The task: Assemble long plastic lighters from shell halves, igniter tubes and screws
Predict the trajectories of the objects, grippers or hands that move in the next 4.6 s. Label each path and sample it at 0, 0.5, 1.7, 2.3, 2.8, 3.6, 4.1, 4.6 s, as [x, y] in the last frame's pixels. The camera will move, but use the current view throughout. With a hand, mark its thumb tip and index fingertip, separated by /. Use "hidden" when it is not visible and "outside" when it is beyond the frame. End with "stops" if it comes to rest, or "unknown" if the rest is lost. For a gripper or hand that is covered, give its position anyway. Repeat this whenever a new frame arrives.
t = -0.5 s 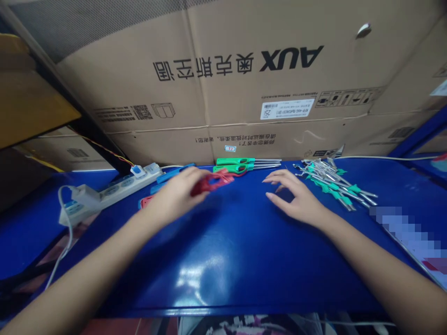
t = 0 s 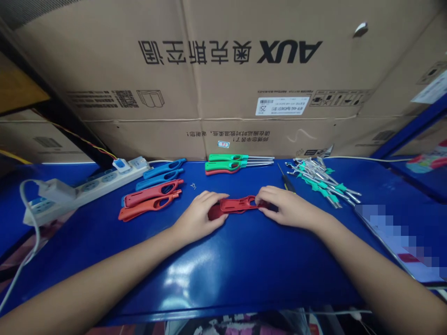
red lighter shell half: [233, 207] [228, 202] [239, 203] [239, 200] [232, 200] stops
red lighter shell half: [235, 204] [237, 232] [244, 219] [243, 219] [235, 218] stops
metal igniter tube with white wires: hidden hidden hidden hidden hidden [326, 159] [268, 188] [255, 208]
left hand: [226, 214]/[230, 197] [226, 210]/[227, 193] [220, 220]/[238, 209] [231, 228]/[239, 210] [232, 224]/[238, 213] [231, 223]/[235, 213] [220, 225]/[225, 214] [226, 215]/[227, 213]
right hand: [261, 209]/[258, 209] [259, 233]/[255, 232] [256, 214]/[255, 212] [254, 211]/[253, 210] [279, 181]/[276, 183] [319, 161]/[320, 159] [269, 190]/[268, 190] [259, 212]/[252, 213]

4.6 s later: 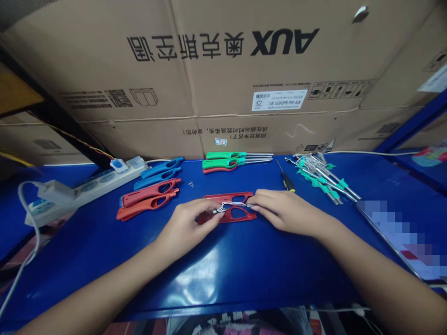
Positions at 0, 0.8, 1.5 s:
left hand: [221, 213]/[223, 211] [229, 230]/[229, 212] [220, 213]/[227, 210]

